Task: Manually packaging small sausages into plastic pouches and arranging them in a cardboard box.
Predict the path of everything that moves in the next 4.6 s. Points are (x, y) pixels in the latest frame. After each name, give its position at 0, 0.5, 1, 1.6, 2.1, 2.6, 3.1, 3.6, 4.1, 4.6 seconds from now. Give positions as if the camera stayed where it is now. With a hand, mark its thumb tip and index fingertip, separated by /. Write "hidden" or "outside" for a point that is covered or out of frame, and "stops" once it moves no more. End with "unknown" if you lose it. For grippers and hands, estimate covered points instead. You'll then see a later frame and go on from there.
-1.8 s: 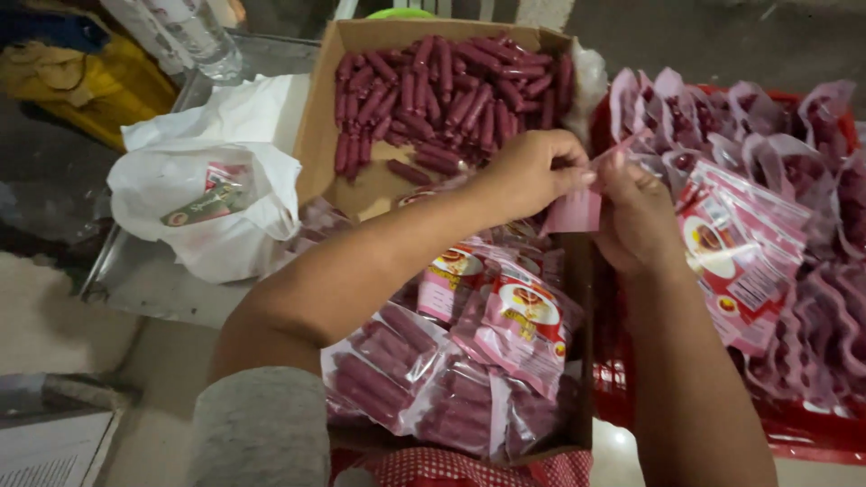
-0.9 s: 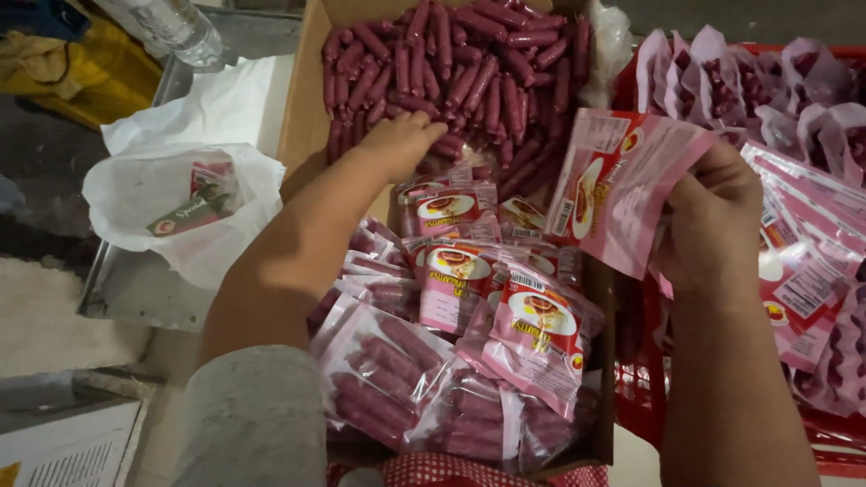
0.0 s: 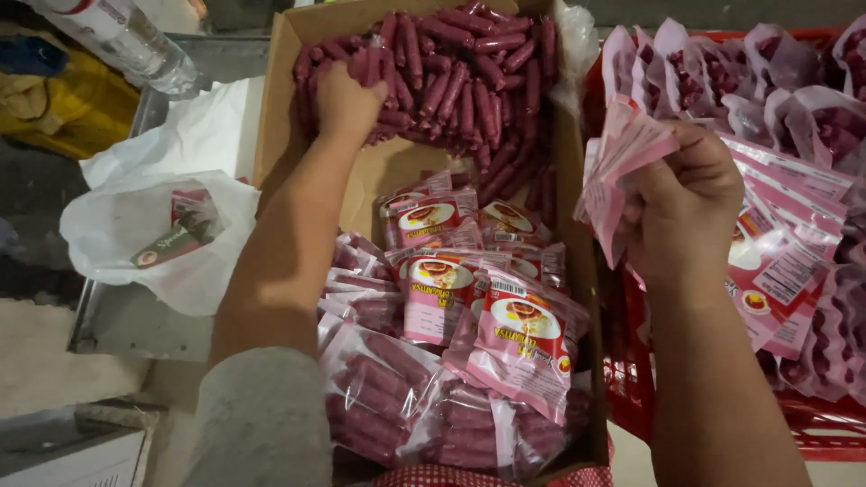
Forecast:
pink printed plastic pouch with clear back: (618, 172) (594, 178) (560, 196) (539, 225) (532, 231) (526, 218) (535, 217) (539, 226) (538, 233) (531, 225)
handful of small red sausages: (363, 70) (375, 61) (473, 176) (512, 206) (505, 185) (501, 158) (530, 211) (544, 226) (544, 258) (529, 246)
left hand: (382, 86)/(364, 76) (382, 87)/(372, 74) (485, 209)/(476, 182) (503, 242)/(504, 207) (524, 214)/(512, 168) (502, 207)/(489, 170) (519, 253)/(498, 202) (553, 186)/(543, 162) (541, 207)/(543, 188) (565, 54)/(594, 19)
right hand: (629, 151)/(644, 148) (609, 158)/(594, 174) (571, 174)/(571, 134) (538, 194)/(540, 136) (538, 179)/(521, 170) (566, 169)/(543, 162) (562, 155)/(537, 157) (584, 157)/(557, 154) (580, 157)/(549, 167) (573, 168)/(545, 174)

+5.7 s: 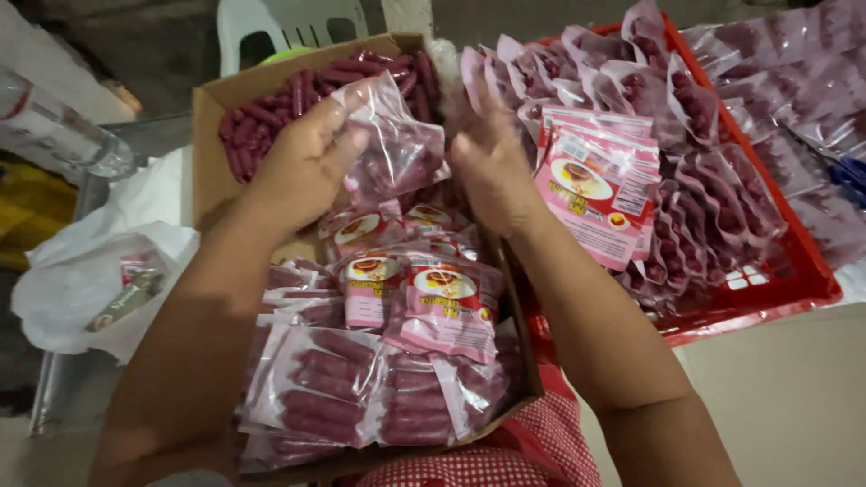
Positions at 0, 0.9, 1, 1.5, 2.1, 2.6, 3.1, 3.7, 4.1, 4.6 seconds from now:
pink printed plastic pouch with clear back: (392, 139) (394, 168) (394, 165) (398, 168) (407, 164) (431, 140) (436, 130) (435, 139) (423, 146) (314, 176)
handful of small red sausages: (395, 160) (390, 186) (394, 183) (395, 176) (405, 169) (429, 157) (433, 147) (430, 153) (417, 163) (312, 186)
left hand: (359, 147)/(369, 96) (362, 183)/(370, 134) (367, 190)/(375, 141) (368, 174)/(374, 138) (372, 125)/(356, 98) (415, 129)/(399, 122) (400, 147)/(378, 128) (384, 147)/(375, 128) (423, 117)/(382, 85) (311, 143)/(310, 148)
right hand: (451, 140)/(483, 60) (414, 174)/(405, 151) (414, 165)/(407, 156) (409, 180)/(400, 160) (437, 156)/(389, 137) (440, 143)/(427, 129) (445, 142)/(431, 116) (463, 124)/(439, 120) (447, 138)/(418, 119) (497, 100)/(477, 94)

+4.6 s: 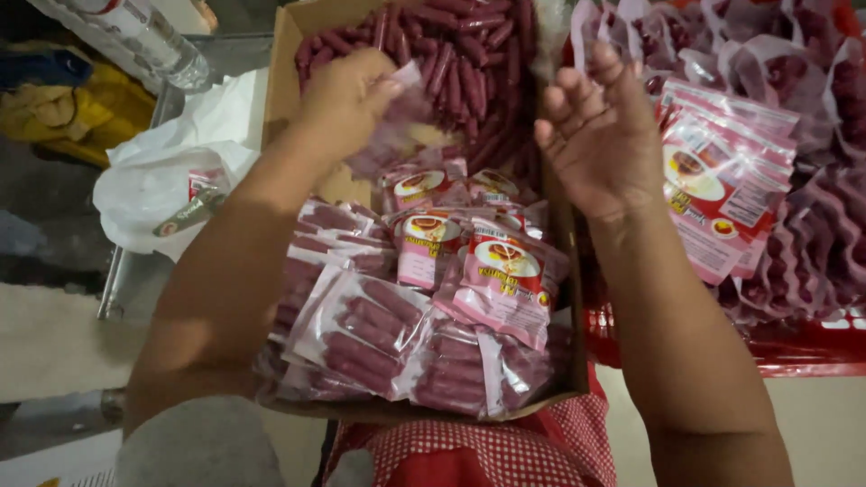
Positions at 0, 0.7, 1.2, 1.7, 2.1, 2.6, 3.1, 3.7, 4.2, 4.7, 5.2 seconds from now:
pink printed plastic pouch with clear back: (390, 122) (415, 176) (373, 176) stops
pink printed plastic pouch with clear back: hidden hidden (683, 178) (668, 183) (665, 170) (774, 123) (705, 166) (591, 254) (452, 115) (472, 172) (499, 156)
left hand: (396, 85)/(394, 90) (428, 220)/(421, 208) (390, 261)/(405, 234) (341, 277)/(351, 252) (348, 267)/(373, 239) (368, 311)/(380, 283) (387, 321)/(404, 294) (500, 261)/(517, 162) (408, 151)/(415, 135) (481, 205)/(466, 186) (491, 201)/(481, 169)
right hand: (628, 66)/(600, 55) (748, 47)/(749, 10) (680, 233)/(685, 197) (636, 246)/(649, 228) (672, 143)/(690, 167) (834, 60)/(820, 62) (711, 186)/(714, 164) (630, 196)/(625, 200) (494, 157)/(497, 170) (489, 180)/(500, 189) (477, 171)/(483, 171)

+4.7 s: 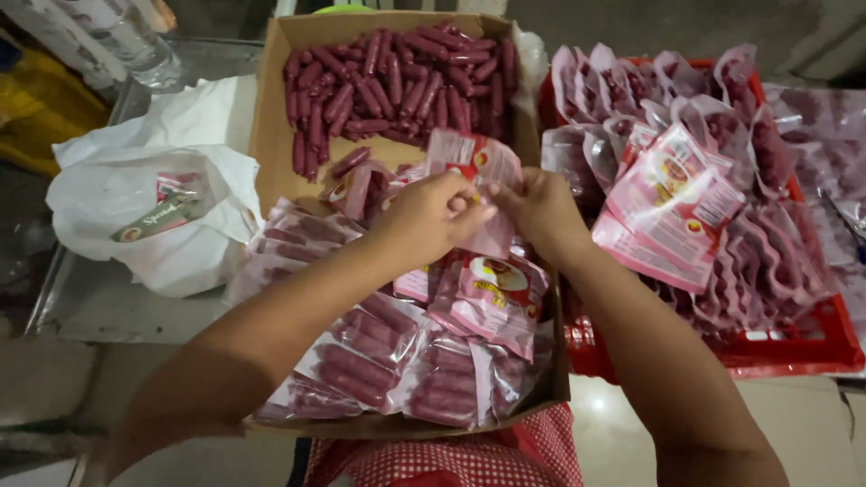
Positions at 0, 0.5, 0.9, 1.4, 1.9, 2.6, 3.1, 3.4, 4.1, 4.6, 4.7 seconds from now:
pink printed plastic pouch with clear back: (476, 187) (500, 174) (516, 167) (526, 178) (510, 185) (520, 177) (508, 185) (502, 184) (501, 191) (508, 201) (515, 204)
handful of small red sausages: hidden hidden hidden hidden hidden hidden (366, 154) (344, 97) (366, 119) (494, 153) (520, 162)
left hand: (489, 216)/(472, 199) (489, 215)/(478, 185) (495, 179)/(483, 176) (502, 185)/(497, 184) (509, 174)/(498, 180) (429, 107)/(430, 85) (365, 159)/(361, 154) (368, 128)/(353, 110) (371, 135)/(361, 121) (482, 191)/(492, 166) (499, 191)/(513, 174)
right hand: (490, 195)/(499, 204) (484, 186)/(489, 185) (507, 180)/(510, 176) (514, 169)/(511, 185) (524, 183)/(530, 150) (557, 144)/(544, 135) (542, 155)/(538, 137) (535, 154)/(528, 138) (530, 162)/(522, 139) (534, 160)/(527, 148) (530, 160)/(523, 152)

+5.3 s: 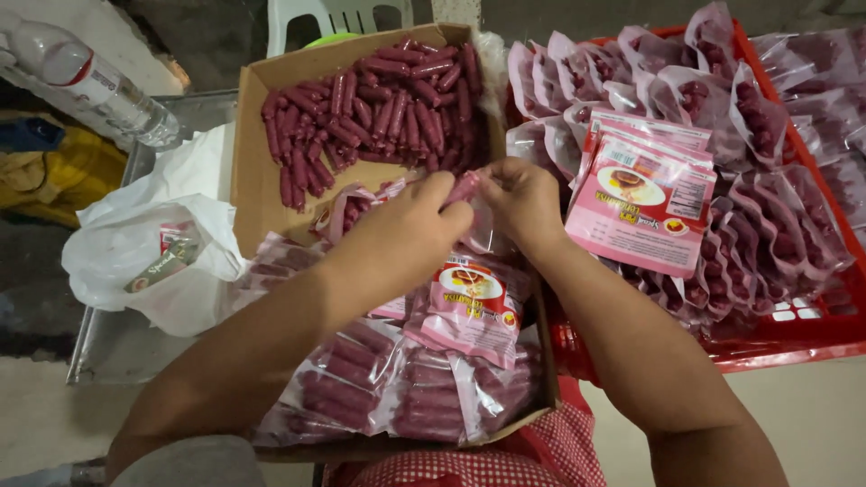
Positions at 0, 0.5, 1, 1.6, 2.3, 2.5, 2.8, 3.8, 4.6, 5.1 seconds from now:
pink printed plastic pouch with clear back: (480, 216) (486, 211) (485, 210) (472, 205) (465, 172) (470, 144) (472, 155) (504, 150) (484, 137) (485, 144)
handful of small red sausages: (461, 189) (473, 191) (452, 219) (455, 179) (456, 188) (465, 158) (470, 168) (499, 155) (482, 144) (483, 156)
few small red sausages: hidden hidden hidden hidden hidden hidden hidden hidden (383, 96) (372, 118)
left hand: (449, 227)/(448, 227) (467, 226)/(485, 173) (469, 212)/(478, 185) (465, 161)/(451, 121) (465, 175)/(469, 167) (454, 162)/(465, 133) (445, 167)/(471, 110) (493, 100)/(490, 101) (402, 119)/(383, 99) (375, 120)/(374, 107)
right hand: (473, 177)/(476, 174) (488, 161)/(487, 162) (489, 161)/(484, 161) (499, 162)/(486, 170) (522, 140)/(518, 114) (502, 150)/(491, 126) (492, 152)/(503, 168) (536, 142)/(498, 116) (512, 134)/(478, 118) (514, 140)/(484, 126)

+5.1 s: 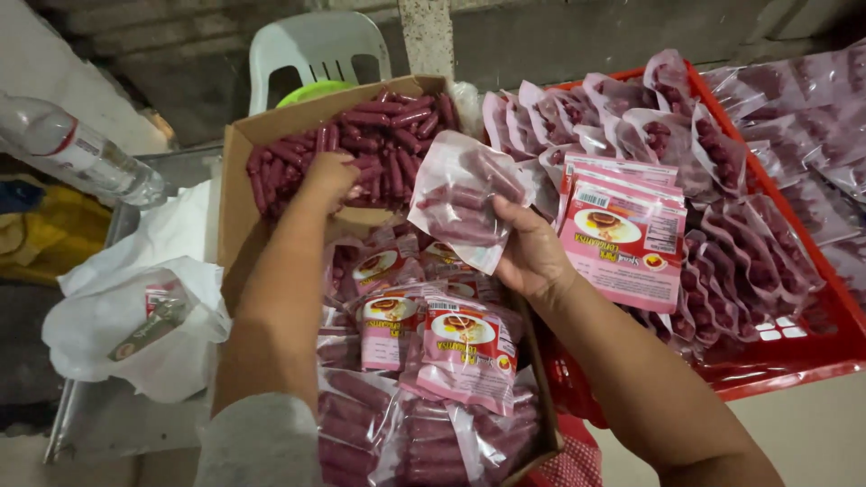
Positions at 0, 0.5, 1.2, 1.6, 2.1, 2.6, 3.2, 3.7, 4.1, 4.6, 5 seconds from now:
pink printed plastic pouch with clear back: (464, 199) (463, 209) (474, 221) (486, 196) (482, 207) (482, 211) (478, 206) (462, 208) (462, 211) (456, 219) (406, 206)
handful of small red sausages: (463, 210) (459, 225) (477, 237) (484, 220) (477, 232) (475, 234) (468, 228) (456, 232) (459, 234) (452, 246) (396, 230)
few small red sausages: (355, 169) (384, 177) (445, 208) (476, 191) (490, 186) (487, 190) (491, 190) (473, 197) (473, 195) (475, 202) (423, 184)
left hand: (357, 171)/(356, 158) (365, 185)/(372, 146) (440, 204)/(447, 130) (335, 191)/(334, 161) (352, 196)/(342, 176) (448, 209)/(443, 208) (444, 211)/(425, 175) (413, 187)/(403, 164) (416, 240)/(411, 233) (449, 200)/(402, 152) (388, 169)/(392, 179)
right hand: (492, 195)/(462, 180) (502, 191)/(466, 185) (524, 213)/(456, 197) (513, 199)/(493, 179) (492, 207)/(484, 191) (499, 198)/(477, 188) (481, 214)/(482, 196) (511, 191)/(467, 193) (512, 192)/(467, 194) (497, 222)/(453, 200) (519, 196)/(476, 186)

